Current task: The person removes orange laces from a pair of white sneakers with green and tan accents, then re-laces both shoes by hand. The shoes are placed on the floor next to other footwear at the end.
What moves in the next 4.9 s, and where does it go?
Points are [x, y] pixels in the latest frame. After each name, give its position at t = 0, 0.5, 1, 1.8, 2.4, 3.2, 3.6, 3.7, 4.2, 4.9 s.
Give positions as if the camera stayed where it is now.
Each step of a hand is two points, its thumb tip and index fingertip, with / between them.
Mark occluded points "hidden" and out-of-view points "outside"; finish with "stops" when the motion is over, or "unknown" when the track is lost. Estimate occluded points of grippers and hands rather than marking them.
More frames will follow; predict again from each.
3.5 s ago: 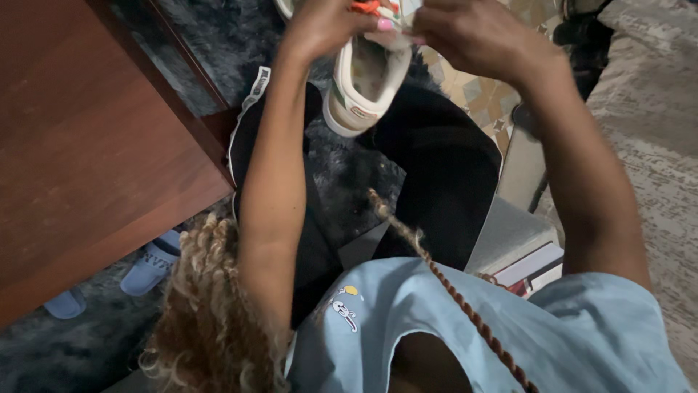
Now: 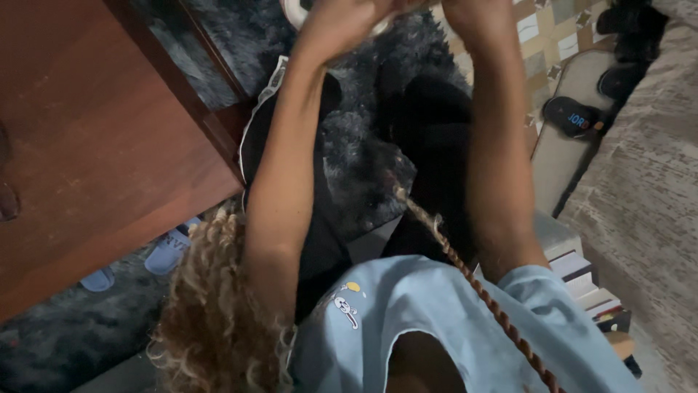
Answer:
white sneaker with green and tan accents: [344, 11] [373, 22] [378, 48] [361, 69] [398, 55] [382, 58] [394, 53] [396, 58] [393, 74] [396, 77]
orange shoelace: hidden [399, 11] [386, 35] [382, 46] [414, 42] [396, 43] [405, 49] [407, 50] [419, 58] [420, 64]
left hand: outside/[383, 7] outside outside [351, 6]/[348, 2] [380, 42]/outside [359, 48]/[354, 14] [362, 38]/[348, 8] [363, 39]/[352, 10] [378, 52]/[369, 19] [379, 39]/[367, 15]

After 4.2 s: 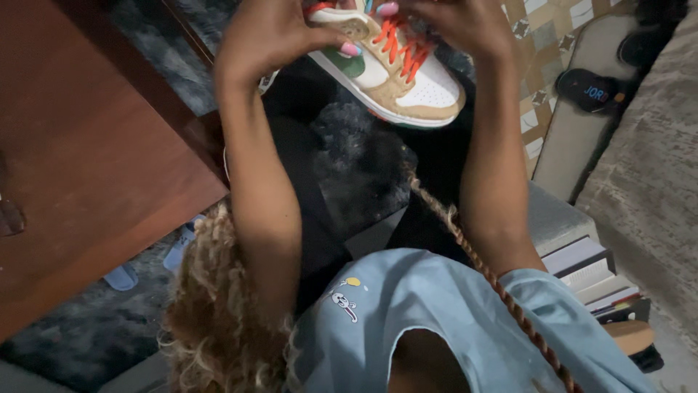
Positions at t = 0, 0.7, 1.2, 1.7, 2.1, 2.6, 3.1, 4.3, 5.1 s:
white sneaker with green and tan accents: [373, 66] [376, 69] [381, 62] [373, 45] [369, 46] [380, 12] outside outside outside
orange shoelace: [401, 46] [403, 52] [410, 41] [404, 7] [408, 21] outside outside outside [389, 11]
left hand: [351, 45]/[340, 11] [350, 32]/[337, 7] [352, 23]/[336, 4] [358, 17]/[339, 8] [363, 24]/outside [355, 9]/outside [343, 3]/outside [365, 5]/outside outside
right hand: [402, 6]/outside [378, 8]/outside [403, 4]/[403, 10] [381, 28]/outside [377, 44]/[382, 53] [369, 230]/[362, 234] [387, 14]/[389, 2] [380, 0]/outside outside

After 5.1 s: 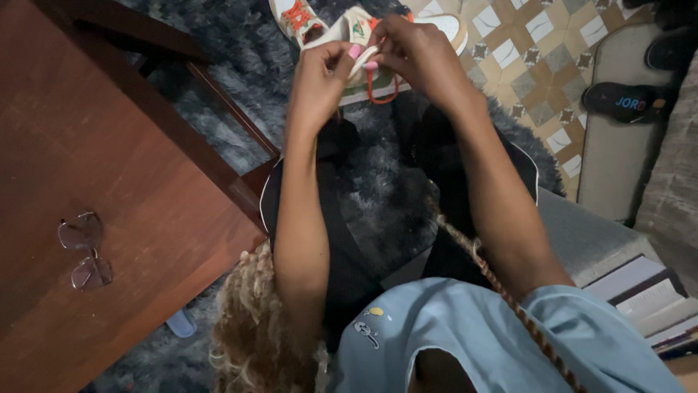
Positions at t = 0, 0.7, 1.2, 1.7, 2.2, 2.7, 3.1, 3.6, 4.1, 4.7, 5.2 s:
white sneaker with green and tan accents: [371, 57] [354, 64] [356, 64] [352, 65] [365, 59] [372, 89] [368, 89] [366, 107] [344, 98] [350, 99] [362, 94]
orange shoelace: [377, 71] [370, 80] [378, 89] [336, 63] [314, 60] [344, 102] [348, 96] [370, 109] [359, 91] [371, 93] [382, 101]
left hand: [356, 51]/[358, 51] [348, 59]/[341, 60] [347, 58]/[331, 53] [238, 30]/[233, 41] [164, 62]/[172, 65] [336, 59]/[337, 51] [355, 77]/[365, 51] [360, 78]/[358, 63] [329, 44]/[320, 35] [334, 44]/[331, 46] [334, 38]/[328, 37]
right hand: [375, 59]/[379, 40] [369, 75]/[375, 54] [359, 75]/[369, 53] [369, 69]/[371, 52] [376, 60]/[381, 46] [378, 79]/[373, 65] [382, 81]/[377, 71] [391, 100]/[382, 73] [364, 80]/[356, 67] [363, 66]/[367, 50] [371, 48]/[363, 39]

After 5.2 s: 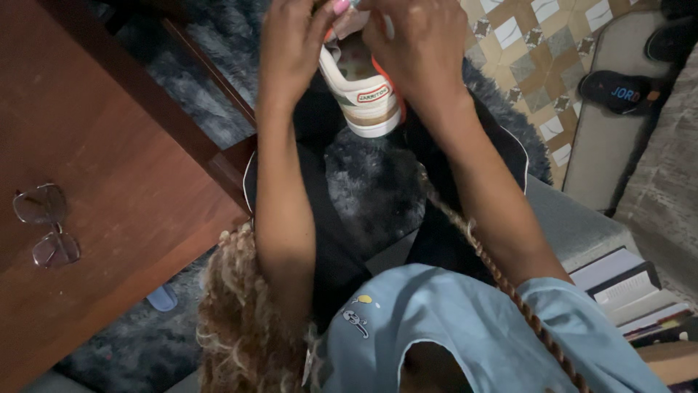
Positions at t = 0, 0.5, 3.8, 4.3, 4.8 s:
white sneaker with green and tan accents: [363, 68] [369, 71] [345, 52] [352, 61] [360, 68]
orange shoelace: [386, 76] [392, 73] [380, 14] [374, 14] [381, 38]
left hand: [335, 0]/outside [356, 7]/[348, 9] outside/[289, 10] outside/[301, 12] unknown
right hand: [376, 14]/[369, 3] [385, 26]/[386, 20] [408, 43]/[404, 37] outside [381, 5]/[390, 5]

